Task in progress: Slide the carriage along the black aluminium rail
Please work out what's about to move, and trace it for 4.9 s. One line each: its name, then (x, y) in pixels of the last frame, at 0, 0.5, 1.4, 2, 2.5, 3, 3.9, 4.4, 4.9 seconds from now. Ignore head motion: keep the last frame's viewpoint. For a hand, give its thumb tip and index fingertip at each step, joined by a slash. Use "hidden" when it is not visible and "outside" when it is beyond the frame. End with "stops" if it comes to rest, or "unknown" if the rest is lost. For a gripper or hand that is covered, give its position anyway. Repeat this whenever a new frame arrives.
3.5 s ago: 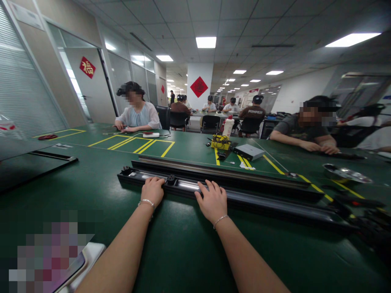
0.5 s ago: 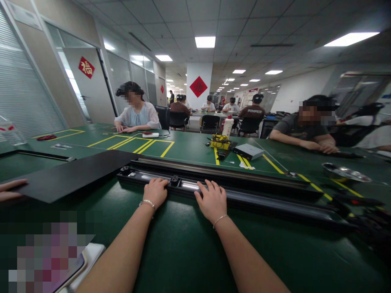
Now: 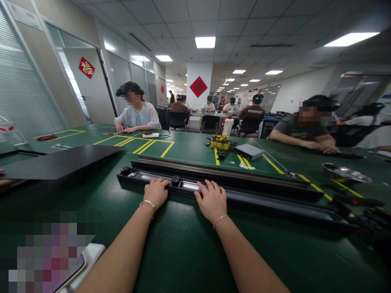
left hand: (164, 189)/(169, 186) (165, 190)/(170, 186) (166, 188)/(169, 187) (173, 190)/(170, 188) stops

